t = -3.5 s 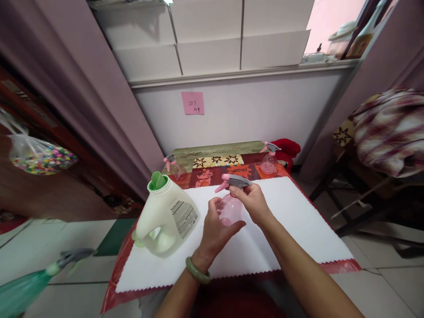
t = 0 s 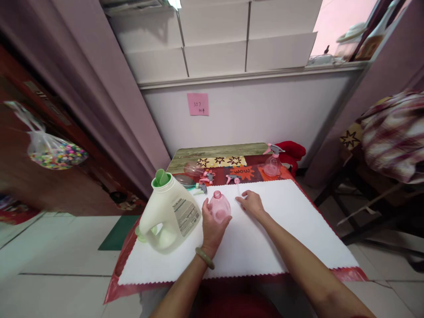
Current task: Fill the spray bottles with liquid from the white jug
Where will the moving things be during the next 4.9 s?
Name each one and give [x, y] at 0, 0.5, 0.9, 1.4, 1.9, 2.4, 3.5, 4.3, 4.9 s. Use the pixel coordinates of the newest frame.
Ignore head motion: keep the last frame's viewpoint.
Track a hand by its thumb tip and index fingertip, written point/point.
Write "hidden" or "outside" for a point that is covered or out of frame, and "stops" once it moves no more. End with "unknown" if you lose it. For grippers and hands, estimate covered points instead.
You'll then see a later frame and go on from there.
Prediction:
white jug with green spout: [168, 215] [168, 215] [168, 215] [168, 215] [167, 210] [176, 232] [172, 223] [170, 217] [170, 215]
round pink bottle body: [219, 207] [222, 201] [223, 200] [223, 201] [230, 201] stops
left hand: [228, 216]/[207, 200] [231, 210]/[212, 195] [232, 221]/[214, 200] [159, 233]/[133, 230] [159, 220]/[152, 230] [172, 232]/[162, 233] [184, 209]/[176, 205] [188, 205]/[178, 202] [191, 199]/[184, 194]
right hand: [238, 198]/[241, 198] [246, 184]/[249, 180] [234, 205]/[242, 196] [217, 210]/[231, 191] [224, 209]/[241, 193] [193, 244]/[205, 215] [197, 217]/[195, 215] [198, 213]/[193, 213] [201, 209]/[194, 210]

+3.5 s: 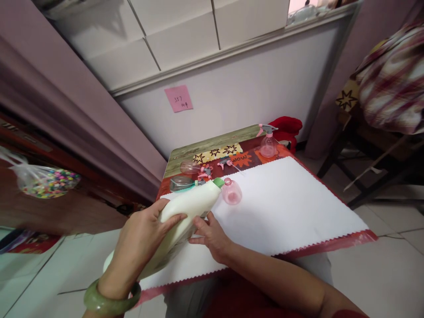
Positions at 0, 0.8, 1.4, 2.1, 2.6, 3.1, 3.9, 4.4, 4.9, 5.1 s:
white jug with green spout: [171, 228] [167, 222] [166, 221] [165, 220] [165, 219] [164, 220] [161, 220] stops
left hand: [180, 212]/[172, 209] [183, 207]/[173, 206] [183, 201]/[177, 197] [184, 199]/[179, 191] [184, 197]/[179, 188] [183, 198]/[179, 190] [182, 198]/[176, 193] stops
right hand: [194, 217]/[196, 214] [195, 213]/[193, 212] [196, 209]/[194, 209] [197, 206]/[193, 207] stops

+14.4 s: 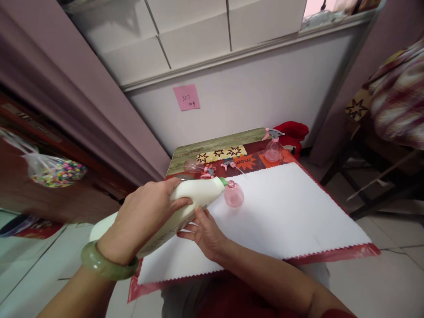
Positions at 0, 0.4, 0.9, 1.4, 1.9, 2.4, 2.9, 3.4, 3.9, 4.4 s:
white jug with green spout: [165, 216] [165, 216] [165, 216] [165, 217] [173, 210] [174, 194] [172, 201] [172, 201] [170, 202] [176, 197]
pink and grey spray head with tube: [229, 163] [229, 163] [229, 163] [229, 163] [229, 163] [229, 163] [229, 163] [229, 163] [229, 166] [237, 167]
left hand: [186, 198]/[180, 193] [186, 198]/[180, 194] [187, 200]/[180, 193] [188, 199]/[181, 191] [165, 206]/[158, 213] [166, 203]/[160, 208] [164, 210]/[160, 213] [161, 211]/[161, 213] [159, 213]/[159, 218] [167, 206]/[161, 205]
right hand: [199, 205]/[193, 206] [199, 205]/[192, 205] [199, 205]/[192, 205] [199, 205]/[193, 206] [197, 210]/[204, 198] [248, 225]/[247, 224] [253, 209]/[253, 210] [241, 167]/[244, 169] [231, 167]/[235, 166] [239, 192]/[241, 184]

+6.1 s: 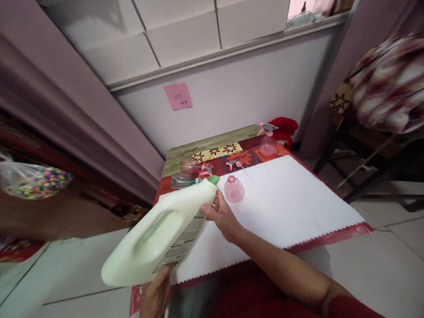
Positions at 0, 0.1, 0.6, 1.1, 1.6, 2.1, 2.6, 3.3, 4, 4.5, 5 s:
white jug with green spout: [162, 234] [165, 232] [168, 226] [166, 223] [166, 222] [165, 221] [164, 219] stops
left hand: [167, 258]/[159, 238] [169, 256]/[156, 238] [172, 250]/[157, 231] [171, 248]/[155, 228] [171, 245]/[155, 225] [170, 242]/[153, 221] [171, 241]/[155, 221] [170, 240]/[154, 220] stops
right hand: [201, 206]/[205, 190] [203, 205]/[209, 189] [211, 200]/[214, 187] [212, 198]/[215, 186] [213, 197]/[216, 186] [214, 197]/[215, 186] stops

